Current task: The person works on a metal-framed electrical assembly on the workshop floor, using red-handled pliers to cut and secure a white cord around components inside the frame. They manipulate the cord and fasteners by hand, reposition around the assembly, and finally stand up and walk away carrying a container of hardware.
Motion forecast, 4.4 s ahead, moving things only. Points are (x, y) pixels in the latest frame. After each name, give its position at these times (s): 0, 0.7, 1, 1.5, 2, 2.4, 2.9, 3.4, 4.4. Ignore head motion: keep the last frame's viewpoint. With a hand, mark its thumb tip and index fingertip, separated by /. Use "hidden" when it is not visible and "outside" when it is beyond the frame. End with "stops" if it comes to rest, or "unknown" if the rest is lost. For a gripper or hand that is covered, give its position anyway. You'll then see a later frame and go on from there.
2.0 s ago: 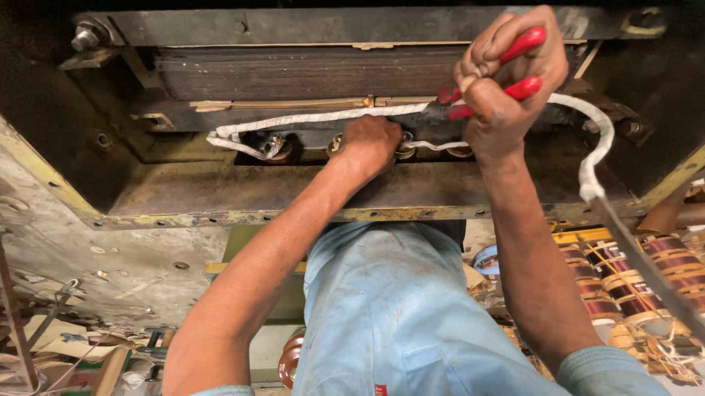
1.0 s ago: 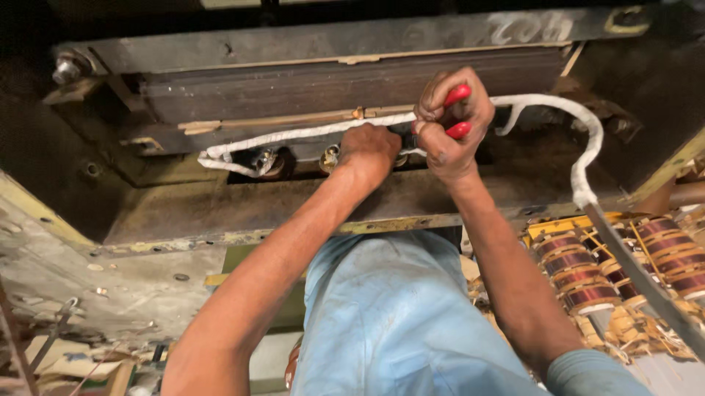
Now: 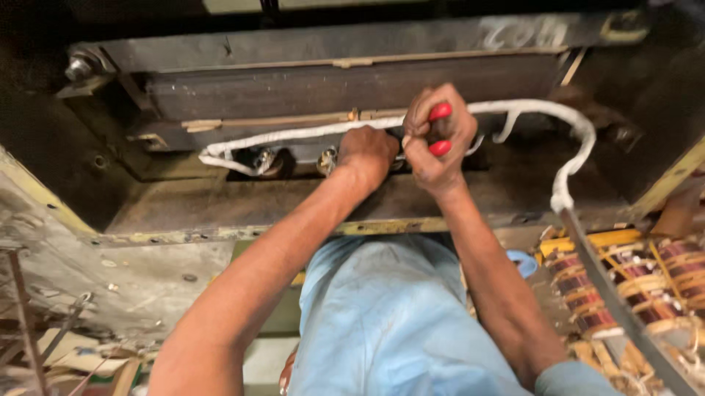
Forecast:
red-handled pliers: (434, 132) (450, 131) (470, 125) (453, 132) (443, 126) (457, 121) (480, 121) (428, 122) (380, 135)
left hand: (383, 151)/(382, 153) (368, 168)/(368, 158) (372, 157)/(373, 148) (376, 150)/(379, 144) (379, 144)/(380, 142) (379, 145)/(381, 144) (365, 172)/(377, 152) (194, 190)/(188, 176) (208, 193)/(199, 182)
right hand: (422, 130)/(436, 120) (437, 137)/(448, 122) (450, 128)/(468, 118) (438, 131)/(457, 115) (431, 122)/(449, 107) (440, 122)/(461, 104) (465, 120)/(486, 108) (415, 121)/(429, 100) (361, 134)/(372, 121)

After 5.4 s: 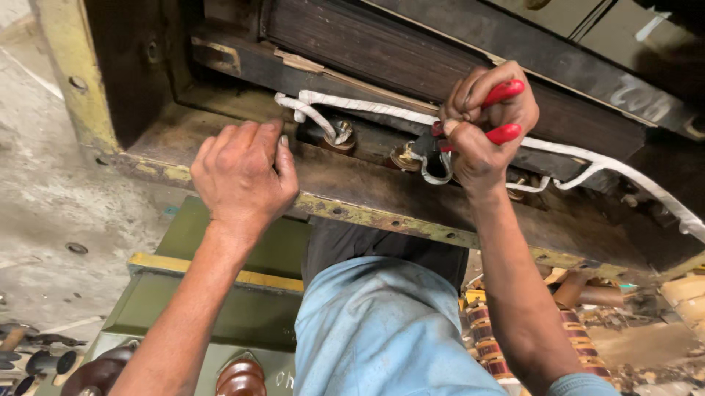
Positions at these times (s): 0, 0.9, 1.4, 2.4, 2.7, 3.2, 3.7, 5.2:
red-handled pliers: (471, 123) (399, 113) (659, 242) outside outside outside (212, 264) (291, 135)
left hand: (281, 146)/(276, 126) (283, 142)/(276, 127) (298, 126)/(294, 116) (531, 365)/(571, 290) (456, 360)/(461, 312) (283, 360)/(276, 327) (109, 372)/(60, 342) (212, 246)/(228, 235)
right hand: (453, 119)/(481, 105) (382, 96)/(403, 71) (633, 206)/(671, 205) outside/(554, 394) outside (282, 387)/outside (255, 242)/(270, 238) (147, 119)/(156, 65)

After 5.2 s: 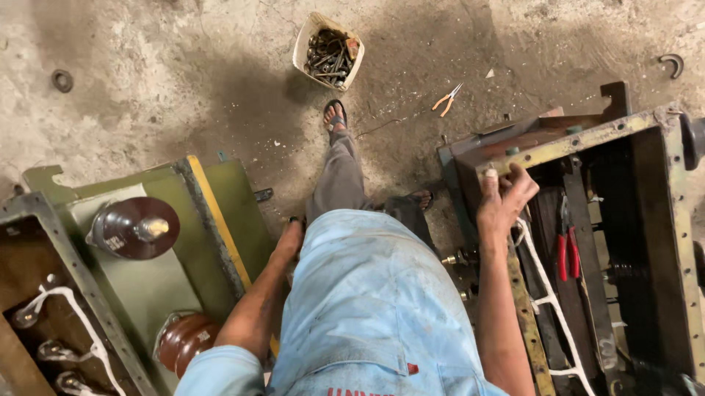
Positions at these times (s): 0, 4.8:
left hand: (304, 218)/(309, 221) (352, 175)/(348, 175)

